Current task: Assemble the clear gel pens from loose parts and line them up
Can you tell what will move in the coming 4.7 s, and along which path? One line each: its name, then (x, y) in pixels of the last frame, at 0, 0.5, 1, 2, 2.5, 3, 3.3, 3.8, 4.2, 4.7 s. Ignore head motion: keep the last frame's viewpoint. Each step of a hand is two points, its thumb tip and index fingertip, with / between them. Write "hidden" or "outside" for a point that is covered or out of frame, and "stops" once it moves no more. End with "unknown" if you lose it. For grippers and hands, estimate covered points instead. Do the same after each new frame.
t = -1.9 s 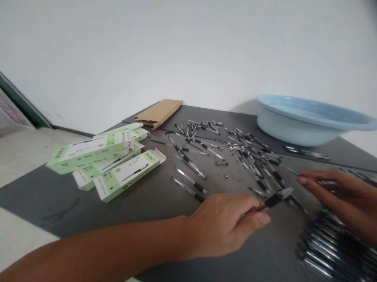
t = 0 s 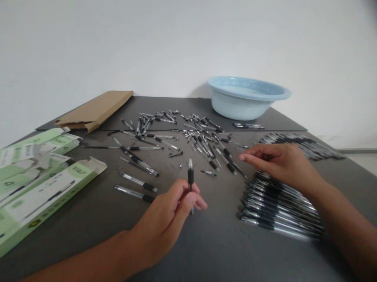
clear gel pen with black grip: (191, 183) (193, 184) (195, 184) (195, 181) (197, 183) (198, 182) (202, 188) (204, 198) (205, 194) (207, 197)
clear pen cap with black clip: hidden hidden hidden hidden (223, 135) (225, 130) (221, 155) (236, 176) (247, 175) (238, 184)
left hand: (195, 192)/(201, 198) (195, 195)/(201, 200) (195, 195)/(201, 201) (195, 192)/(201, 196) (196, 194)/(202, 198) (195, 196)/(201, 203) (199, 200)/(202, 208) (202, 206)/(206, 205) (200, 207)/(207, 195) (200, 209)/(210, 197)

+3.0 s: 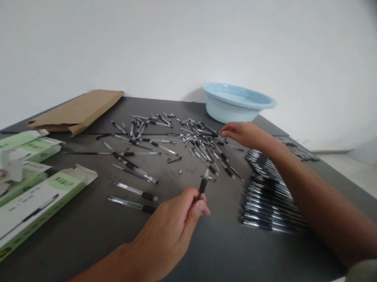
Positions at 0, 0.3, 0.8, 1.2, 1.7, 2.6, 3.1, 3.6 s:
clear gel pen with black grip: (202, 189) (207, 194) (210, 204) (210, 201) (213, 203) (214, 201) (214, 209) (238, 198)
clear pen cap with black clip: (223, 135) (226, 161) (244, 182) (254, 180) (246, 189) (236, 194) (239, 196) (258, 172)
left hand: (201, 203)/(207, 209) (205, 207)/(208, 215) (209, 213)/(211, 212) (206, 214)/(212, 201) (207, 216)/(216, 203) (207, 210)/(211, 202) (210, 217)/(215, 224) (216, 232)/(217, 237)
right hand: (223, 134)/(221, 135) (232, 163)/(225, 157) (253, 184)/(248, 178) (263, 189)/(259, 174) (256, 198)/(252, 183) (245, 201)/(240, 190) (256, 231)/(235, 180) (254, 213)/(244, 204)

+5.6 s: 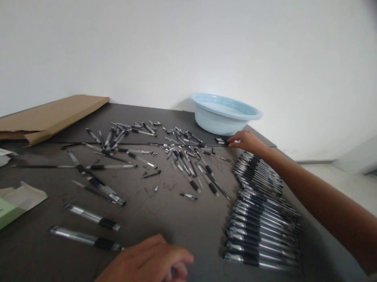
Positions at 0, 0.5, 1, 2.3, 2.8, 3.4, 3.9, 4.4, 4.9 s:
clear pen barrel with black grip: (133, 151) (133, 151) (133, 151) (135, 149) (134, 145) (128, 231) (114, 261) (119, 255) (157, 261)
black ink refill: hidden hidden hidden hidden hidden hidden (106, 154) (103, 152) (180, 210)
right hand: (230, 145)/(228, 142) (233, 143)/(231, 142) (231, 143)/(232, 141) (142, 153)/(144, 154) (140, 149)/(144, 150) (155, 224)/(150, 209) (115, 161)/(119, 159) (113, 157)/(118, 159) (177, 213)/(165, 185)

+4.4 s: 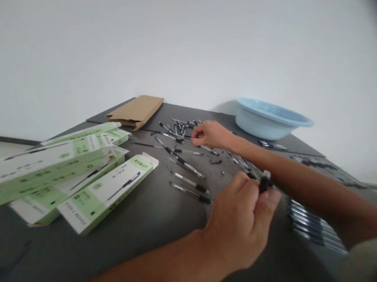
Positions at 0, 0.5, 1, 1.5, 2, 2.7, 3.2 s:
clear pen barrel with black grip: (263, 186) (264, 200) (253, 205) (258, 223) (256, 222) (261, 222) (274, 227)
black ink refill: (187, 137) (282, 175) (337, 167) outside (362, 177) (276, 218) hidden
left hand: (273, 194)/(264, 209) (281, 205)/(277, 218) (274, 208)/(269, 223) (274, 223)/(276, 234) (276, 222)/(276, 236) (284, 228)/(274, 238) (302, 239)/(271, 241)
right hand: (195, 142)/(195, 143) (286, 174)/(260, 161) (323, 171)/(308, 161) outside/(369, 190) (358, 177)/(339, 192) (374, 137)/(321, 157) (295, 162)/(290, 174)

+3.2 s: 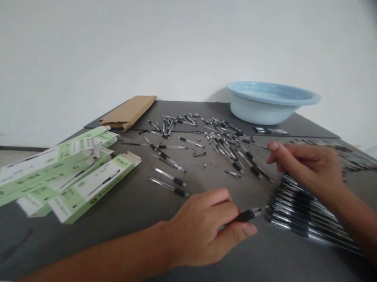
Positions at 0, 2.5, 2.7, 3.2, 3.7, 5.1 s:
clear pen barrel with black grip: (240, 219) hidden (244, 202) (222, 188) (233, 203) (220, 189)
black ink refill: (133, 143) (130, 145) (130, 122) (299, 135) (325, 162) (248, 197)
right hand: (270, 150)/(269, 163) (136, 144)/(137, 144) (136, 129)/(140, 131) (281, 139)/(275, 146) (285, 177)/(290, 184) unknown

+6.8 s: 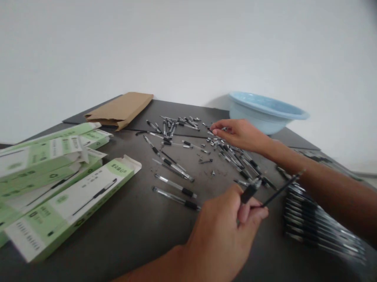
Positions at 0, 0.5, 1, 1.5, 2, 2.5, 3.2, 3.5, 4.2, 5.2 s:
clear pen barrel with black grip: (246, 196) (248, 216) (254, 232) (255, 239) (256, 232) (267, 233) (278, 240) (280, 241) (267, 233) hidden
black ink refill: (272, 197) (286, 225) (294, 256) (296, 264) (293, 254) (309, 261) (321, 280) outside (318, 263) hidden
clear pen cap with black clip: (213, 131) (314, 177) (309, 208) (310, 195) (309, 154) hidden hidden hidden (357, 178) outside
silver cone pen tip: (213, 172) (213, 172) (213, 172) (213, 172) (213, 172) (213, 172) (213, 176) (214, 174) (294, 191) (300, 212)
left hand: (264, 213)/(256, 219) (274, 239)/(266, 247) (292, 277)/(285, 280) outside (293, 277)/(278, 279) outside/(271, 268) outside/(270, 274) outside outside/(275, 273) unknown
right hand: (215, 133)/(212, 133) (319, 187)/(310, 175) (322, 227)/(306, 204) (325, 204)/(304, 188) (318, 152)/(293, 146) unknown

